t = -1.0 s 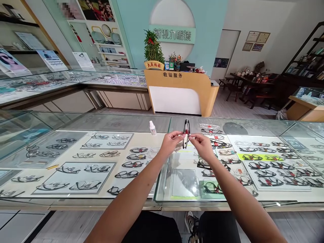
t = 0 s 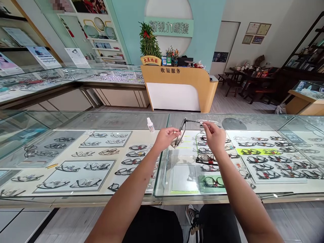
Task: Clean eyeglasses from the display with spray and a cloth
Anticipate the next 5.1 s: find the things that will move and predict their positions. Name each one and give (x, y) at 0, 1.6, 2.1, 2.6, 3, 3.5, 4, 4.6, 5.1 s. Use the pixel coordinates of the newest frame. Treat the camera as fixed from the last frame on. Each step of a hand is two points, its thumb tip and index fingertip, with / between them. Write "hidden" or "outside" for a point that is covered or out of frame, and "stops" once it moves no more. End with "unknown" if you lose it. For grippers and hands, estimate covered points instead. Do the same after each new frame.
black-framed eyeglasses: (181, 132) (172, 123) (187, 127) (191, 128) (195, 130) (195, 129) (186, 135) (189, 133) (194, 129)
small white spray bottle: (150, 125) (150, 125) (150, 125) (150, 125) (150, 124) (154, 124) (171, 133) (174, 134) (179, 134)
left hand: (182, 133)/(180, 133) (173, 124)/(172, 124) (187, 133)/(186, 133) (182, 131)/(182, 127) (155, 124)/(145, 119) (151, 115)/(158, 124) (174, 125)/(176, 133) (177, 126)/(179, 135) (181, 130)/(181, 137)
right hand: (205, 124)/(204, 125) (198, 128)/(198, 132) (182, 141)/(186, 128) (186, 138)/(186, 131) (192, 133)/(189, 133) (194, 133)/(189, 130) (187, 138)/(181, 138) (190, 134)/(183, 135) (196, 129)/(188, 131)

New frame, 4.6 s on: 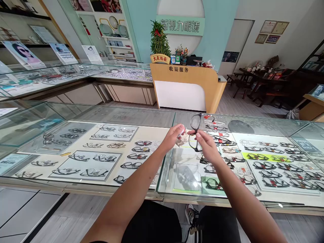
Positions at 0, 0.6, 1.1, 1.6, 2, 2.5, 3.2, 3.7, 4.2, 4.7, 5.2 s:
black-framed eyeglasses: (195, 132) (201, 128) (205, 126) (206, 125) (207, 123) (207, 125) (205, 125) (200, 129) (207, 125) (205, 125) (199, 129)
small white spray bottle: (181, 132) (185, 133) (157, 121) stops
cream cleaning cloth: (182, 140) (182, 140) (182, 140) (182, 140) (182, 140) (186, 131) (186, 134) (191, 139) (194, 143) (194, 139) (187, 135)
left hand: (183, 125)/(184, 134) (187, 129)/(187, 136) (163, 122)/(160, 121) (162, 121)/(152, 118) (188, 135)/(183, 131) (183, 135)/(183, 135) (185, 134)/(187, 122) (192, 141)/(194, 125) (195, 140)/(197, 139) (195, 136)/(193, 138) (186, 127)/(183, 128)
right hand: (197, 133)/(189, 134) (203, 129)/(194, 130) (207, 127)/(198, 127) (208, 126)/(199, 127) (208, 125)/(200, 127) (207, 126)/(199, 126) (206, 126)/(198, 127) (204, 130)/(194, 132) (209, 126)/(199, 127) (209, 125)/(200, 126) (203, 128)/(195, 131)

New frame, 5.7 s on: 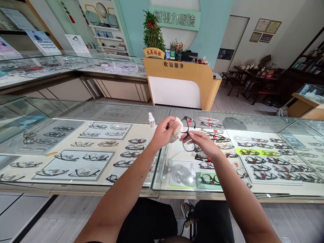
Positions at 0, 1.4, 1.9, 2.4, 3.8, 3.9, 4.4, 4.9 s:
cream cleaning cloth: (176, 128) (186, 128) (182, 127) (182, 126) (182, 124) (182, 124) (183, 127) (180, 126)
left hand: (178, 122)/(177, 126) (185, 129)/(182, 132) (183, 122)/(182, 132) (183, 126)/(176, 119) (184, 124)/(179, 133) (184, 124)/(180, 135) (187, 130)/(184, 129) (179, 122)/(180, 128)
right hand: (189, 133)/(181, 138) (187, 134)/(183, 141) (184, 136)/(180, 145) (186, 134)/(181, 142) (187, 135)/(181, 142) (186, 135)/(181, 143) (186, 135)/(183, 145) (186, 134)/(180, 141)

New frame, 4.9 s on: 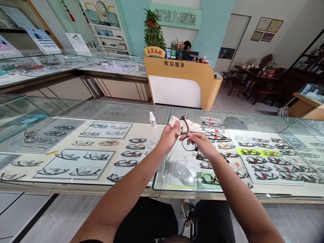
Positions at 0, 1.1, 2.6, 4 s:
black-framed eyeglasses: (187, 134) (187, 135) (195, 128) (178, 126)
cream cleaning cloth: (181, 126) (184, 128) (179, 117) (187, 123)
left hand: (181, 121)/(181, 127) (188, 128)/(185, 127) (181, 121)/(181, 115) (184, 125)/(182, 127)
right hand: (187, 133)/(182, 141) (187, 135)/(183, 142) (198, 126)/(192, 131) (199, 127)/(196, 129)

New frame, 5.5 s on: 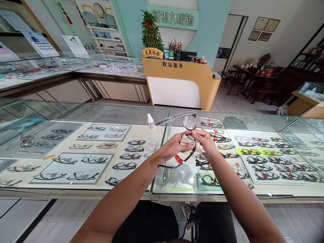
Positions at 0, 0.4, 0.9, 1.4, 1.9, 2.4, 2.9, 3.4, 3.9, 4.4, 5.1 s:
black-framed eyeglasses: (189, 132) (190, 130) (190, 130) (198, 125) (189, 132) (187, 137) (186, 139) (189, 138) (189, 136) (194, 125) (191, 136)
cream cleaning cloth: (186, 139) (186, 139) (186, 139) (177, 128) (178, 127) (182, 131) (180, 131) (182, 133) (182, 131) (172, 124) (181, 146)
left hand: (195, 146)/(194, 140) (194, 136)/(192, 139) (194, 136)/(192, 132) (177, 123)/(178, 123) (177, 122)/(178, 120) (186, 131)/(185, 135) (184, 126)/(183, 134) (188, 134)/(185, 133) (180, 125)/(182, 131) (169, 121)/(169, 119) (182, 135)/(182, 142)
right hand: (192, 132)/(187, 133) (193, 130)/(188, 131) (193, 130)/(187, 130) (200, 125)/(196, 126) (191, 130)/(186, 135) (187, 136)/(185, 141) (186, 137)/(182, 142) (188, 135)/(186, 142) (190, 133)/(186, 140) (201, 128)/(196, 127) (199, 133)/(188, 132)

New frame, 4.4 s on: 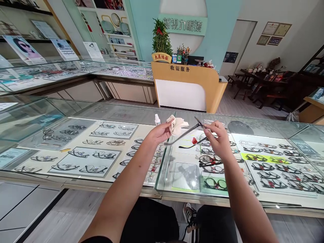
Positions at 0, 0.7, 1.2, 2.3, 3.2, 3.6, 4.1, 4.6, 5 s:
black-framed eyeglasses: (199, 126) (196, 136) (197, 131) stops
cream cleaning cloth: (177, 125) (185, 145) (188, 141) (193, 141) (193, 140) (193, 141) (193, 140) stops
left hand: (175, 121)/(175, 120) (187, 135)/(187, 142) (193, 136)/(193, 139) (199, 143)/(199, 138) (197, 138)/(199, 134) (197, 135)/(197, 135) (198, 141)/(199, 134) (194, 133)/(197, 137) (198, 140)/(198, 133)
right hand: (206, 130)/(201, 128) (203, 134)/(193, 133) (199, 130)/(194, 132) (197, 132)/(193, 131) (199, 130)/(193, 132) (196, 132)/(192, 134) (199, 130)/(194, 132) stops

